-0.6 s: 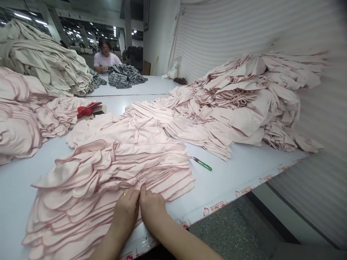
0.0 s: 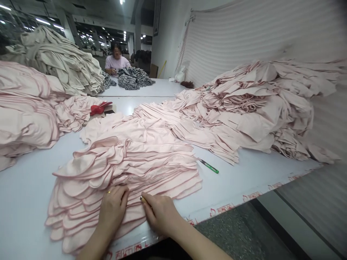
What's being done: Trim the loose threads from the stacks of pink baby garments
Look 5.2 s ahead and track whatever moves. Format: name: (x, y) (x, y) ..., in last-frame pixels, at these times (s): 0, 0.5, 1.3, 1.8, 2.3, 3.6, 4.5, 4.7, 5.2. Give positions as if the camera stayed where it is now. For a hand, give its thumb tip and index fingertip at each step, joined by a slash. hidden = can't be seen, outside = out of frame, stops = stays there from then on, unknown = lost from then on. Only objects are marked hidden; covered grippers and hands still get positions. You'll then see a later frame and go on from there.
yellow metal thread snips: (143, 199) (132, 193) (117, 206) (112, 204) (114, 203) (182, 189) (174, 181) (173, 180) (158, 184)
fanned stack of pink baby garments: (122, 184) (121, 185) (122, 183) (122, 184) (124, 182) (132, 172) (131, 174) (131, 175) (124, 180)
left hand: (127, 192)/(128, 193) (127, 196)/(131, 192) (105, 202)/(108, 199) (105, 211)/(111, 205) (105, 205)/(108, 207) (168, 179)/(171, 177) (166, 175)/(168, 178) (164, 173)/(165, 173) (156, 185)/(157, 185)
right hand: (145, 203)/(142, 201) (137, 204)/(135, 190) (120, 214)/(117, 205) (120, 214)/(115, 197) (120, 217)/(115, 201) (185, 192)/(181, 188) (178, 188)/(173, 177) (177, 186)/(172, 178) (162, 194)/(159, 182)

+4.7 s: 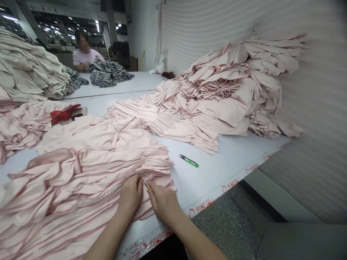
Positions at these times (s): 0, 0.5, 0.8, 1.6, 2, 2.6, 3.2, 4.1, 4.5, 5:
yellow metal thread snips: (147, 186) (132, 194) (135, 207) (139, 202) (118, 214) (116, 212) (117, 210) (96, 228) (98, 222) (101, 230)
fanned stack of pink baby garments: (95, 192) (84, 201) (81, 205) (80, 206) (75, 212) (75, 214) (76, 214) (74, 213) (77, 212) (81, 211)
left hand: (138, 181)/(140, 180) (127, 197)/(130, 196) (124, 189)/(128, 190) (125, 193)/(128, 193) (104, 209)/(108, 206) (103, 208)/(108, 207) (107, 214)/(112, 215) (76, 221)/(83, 219) (88, 235)/(95, 230) (82, 224)/(89, 221)
right hand: (152, 194)/(147, 184) (136, 205)/(134, 191) (137, 213)/(133, 198) (141, 207)/(137, 195) (122, 223)/(119, 211) (120, 225)/(118, 207) (126, 226)/(119, 206) (96, 238)/(94, 220) (105, 236)/(101, 215) (107, 239)/(101, 222)

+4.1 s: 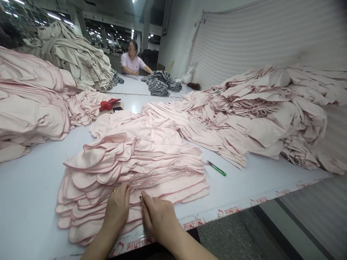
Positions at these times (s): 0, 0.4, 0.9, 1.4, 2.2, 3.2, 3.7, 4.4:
yellow metal thread snips: (142, 198) (139, 195) (143, 201) (133, 211) (123, 205) (125, 211) (191, 192) (189, 181)
fanned stack of pink baby garments: (129, 181) (131, 181) (131, 181) (131, 180) (129, 182) (132, 183) (130, 171) (141, 172)
left hand: (129, 188)/(131, 189) (136, 201)/(140, 200) (130, 192)/(133, 192) (113, 204)/(115, 203) (112, 201)/(114, 199) (113, 197)/(115, 199) (151, 199)/(154, 196) (177, 180)/(177, 182)
right hand: (143, 205)/(140, 192) (146, 208)/(141, 191) (149, 210)/(143, 196) (135, 214)/(130, 207) (127, 222)/(124, 200) (126, 219)/(121, 208) (193, 195)/(188, 191) (194, 185)/(188, 180)

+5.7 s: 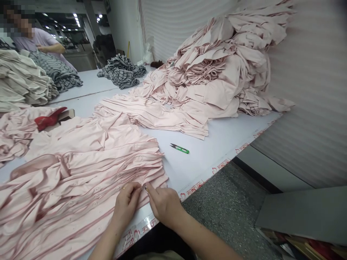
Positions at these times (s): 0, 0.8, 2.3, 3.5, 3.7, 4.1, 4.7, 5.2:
yellow metal thread snips: (146, 188) (143, 208) (131, 205) (99, 219) (89, 242) (91, 224) (89, 224) outside
fanned stack of pink baby garments: (86, 195) (82, 199) (72, 208) (65, 214) (70, 211) (65, 214) (63, 217) (72, 209)
left hand: (140, 189)/(142, 188) (125, 201)/(124, 203) (114, 197)/(116, 201) (84, 221)/(87, 216) (68, 237)/(71, 238) (71, 236)/(78, 230) (72, 240)/(81, 234) (47, 256)/(53, 252)
right hand: (151, 199)/(146, 183) (147, 210)/(139, 201) (140, 217)/(129, 201) (104, 230)/(101, 217) (90, 246)/(88, 236) (99, 240)/(94, 218) (98, 242)/(92, 220) outside/(70, 251)

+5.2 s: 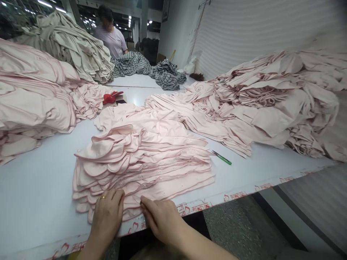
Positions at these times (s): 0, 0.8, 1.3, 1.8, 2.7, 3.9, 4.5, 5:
yellow metal thread snips: (143, 205) (129, 196) (196, 184) (194, 191) (205, 189) (193, 198) (192, 199) (179, 201)
fanned stack of pink baby garments: (138, 170) (140, 171) (141, 167) (150, 165) (150, 164) (138, 170) stops
left hand: (123, 195)/(124, 195) (121, 189)/(123, 188) (172, 194)/(176, 191) (188, 185)/(190, 183) (193, 180)/(192, 180) (180, 184)/(182, 184) (179, 187)/(180, 188) (164, 192)/(165, 191)
right hand: (146, 209)/(140, 199) (133, 208)/(128, 196) (202, 189)/(195, 180) (200, 200)/(193, 186) (210, 197)/(203, 184) (197, 204)/(190, 190) (198, 207)/(190, 192) (186, 207)/(179, 190)

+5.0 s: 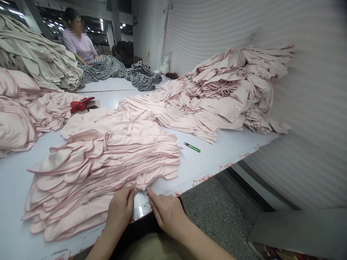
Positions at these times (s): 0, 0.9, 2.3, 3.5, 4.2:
yellow metal thread snips: (149, 196) (141, 197) (136, 202) (119, 208) (97, 219)
left hand: (133, 190)/(136, 190) (136, 201)/(140, 200) (128, 210)/(135, 204) (107, 207)/(108, 203) (86, 234)/(94, 224)
right hand: (155, 200)/(149, 186) (149, 207)/(140, 191) (144, 210)/(135, 196) (128, 220)/(120, 205) (106, 228)/(97, 210)

